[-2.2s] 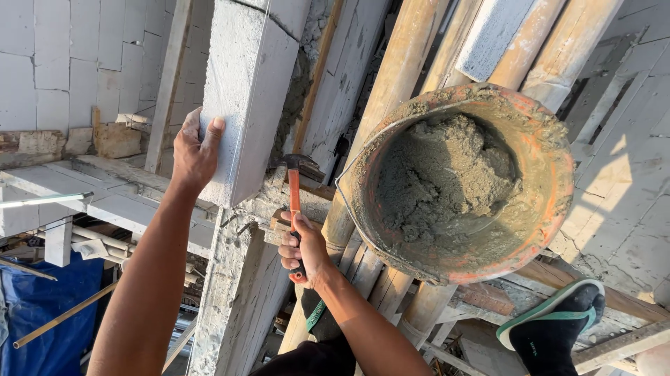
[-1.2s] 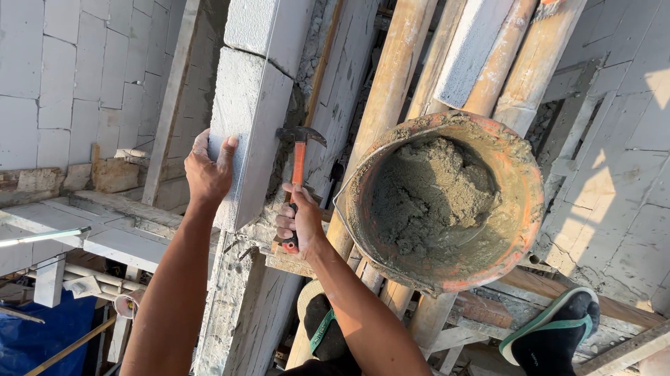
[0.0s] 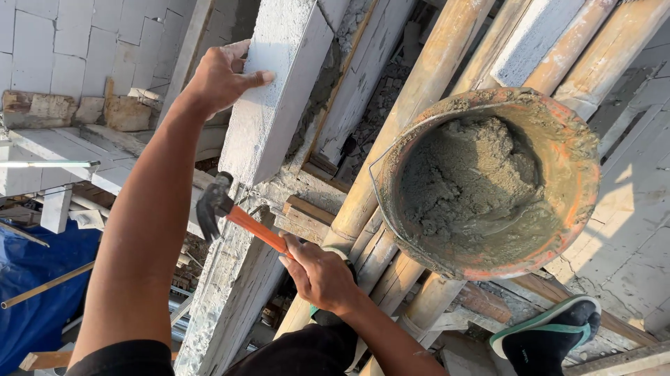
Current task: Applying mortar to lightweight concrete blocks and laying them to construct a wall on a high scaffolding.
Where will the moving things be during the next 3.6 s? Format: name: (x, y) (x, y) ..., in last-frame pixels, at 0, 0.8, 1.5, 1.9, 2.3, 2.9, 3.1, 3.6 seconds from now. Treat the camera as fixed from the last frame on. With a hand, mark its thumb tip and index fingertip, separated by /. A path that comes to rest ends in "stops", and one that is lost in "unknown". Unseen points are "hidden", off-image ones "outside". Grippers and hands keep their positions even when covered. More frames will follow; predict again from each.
claw hammer with orange handle: (249, 225) (252, 195) (272, 77) (278, 74) (316, 173) (279, 230) (270, 220) (269, 225)
left hand: (271, 80)/(260, 47) (269, 80)/(258, 51) (261, 73)/(257, 69) (263, 73)/(248, 61) stops
right hand: (288, 256)/(289, 229) (279, 236)/(284, 211) (281, 139)/(291, 114) (285, 133)/(298, 110) (305, 217)/(317, 197) (315, 254)/(308, 230) (314, 250)/(296, 222) (311, 253)/(295, 223)

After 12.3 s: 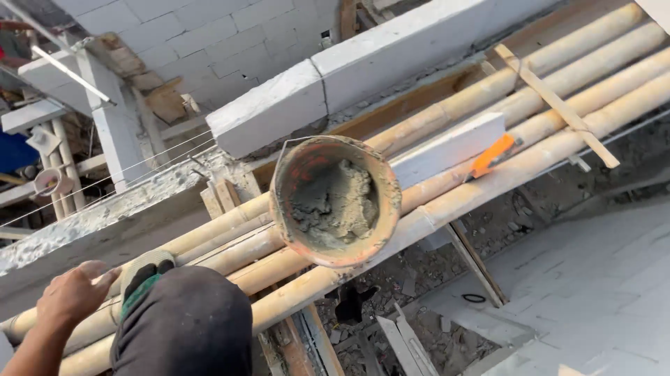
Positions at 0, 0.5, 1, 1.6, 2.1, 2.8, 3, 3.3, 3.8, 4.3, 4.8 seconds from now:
claw hammer with orange handle: hidden hidden (315, 58) (131, 125) (141, 146) (146, 148) (139, 129) (146, 135) (153, 156) (151, 149) (148, 157)
left hand: (119, 270)/(102, 266) (135, 256)/(136, 257) (131, 276)/(134, 265) (110, 278)/(116, 274) (185, 210)/(199, 214) (191, 209)/(216, 212) stops

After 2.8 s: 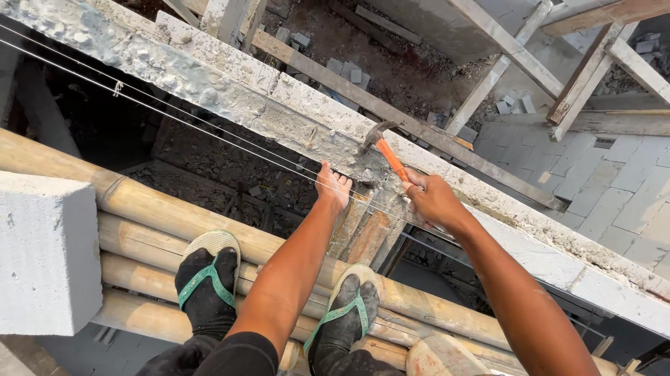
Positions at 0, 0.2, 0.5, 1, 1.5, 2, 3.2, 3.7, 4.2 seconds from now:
claw hammer with orange handle: (390, 158) (410, 134) (406, 144) (387, 174) (389, 154) (382, 170) (415, 165) (360, 141) (352, 163)
left hand: (322, 162)/(331, 171) (321, 163)/(331, 173) (323, 163)/(333, 175) (322, 163)/(333, 175) (320, 168)/(330, 174) (321, 168)/(335, 174) (349, 211)/(342, 201) (317, 167)/(286, 150) (323, 169)/(299, 150)
right hand: (408, 183)/(406, 167) (417, 174)/(415, 157) (418, 179)/(418, 162) (414, 192)/(408, 176) (405, 190)/(406, 172) (401, 186)/(401, 167) (437, 191)/(436, 161) (382, 175)/(384, 149) (379, 186)/(375, 168)

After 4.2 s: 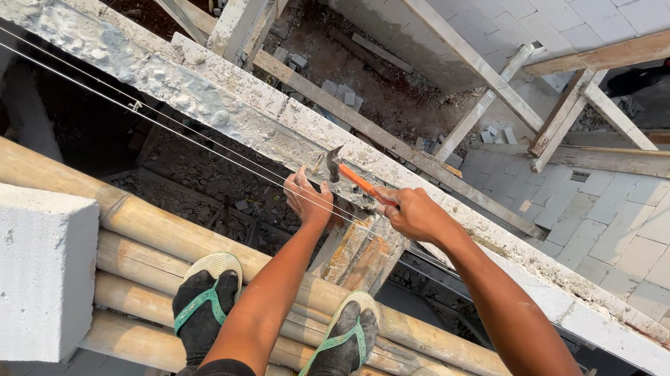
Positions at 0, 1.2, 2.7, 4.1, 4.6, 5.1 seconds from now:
claw hammer with orange handle: (358, 181) (167, 85) (177, 110) (133, 85) (180, 123) (199, 115)
left hand: (325, 184)/(304, 165) (214, 144)/(214, 139) (204, 142)/(223, 137) (199, 146)/(217, 140) stops
right hand: (383, 205)/(379, 187) (228, 133)/(216, 104) (217, 124)/(211, 105) (189, 127)/(185, 98) (210, 131)/(205, 111) (234, 130)/(232, 110)

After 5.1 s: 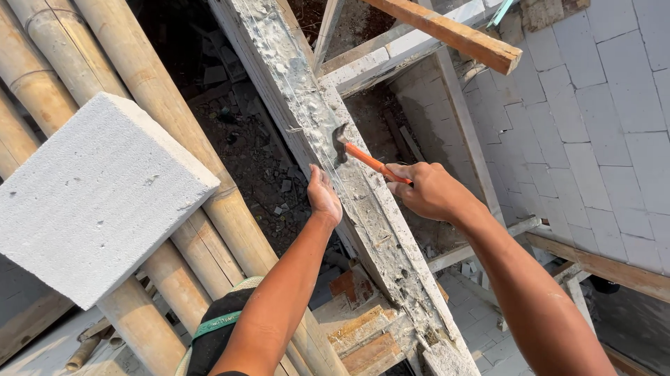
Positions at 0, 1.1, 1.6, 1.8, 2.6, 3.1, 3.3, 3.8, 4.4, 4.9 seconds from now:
claw hammer with orange handle: (364, 158) (357, 148) (408, 173) (425, 202) (348, 221) (348, 216) (356, 204) (346, 214) (341, 218) (338, 219)
left hand: (312, 166)/(319, 166) (308, 166)/(316, 166) (298, 170)/(310, 172) (307, 175)/(300, 174) (297, 235)/(293, 224) (298, 233)/(294, 211) (298, 232)/(294, 210) (298, 231)/(294, 213) stops
right hand: (390, 186)/(389, 167) (380, 172)/(377, 153) (428, 220)/(433, 205) (434, 234)/(442, 229) (378, 228)/(390, 230) (375, 230)/(387, 233) (375, 225)/(388, 230) (372, 227)/(386, 230) (374, 224)/(384, 227) (369, 233)/(380, 235)

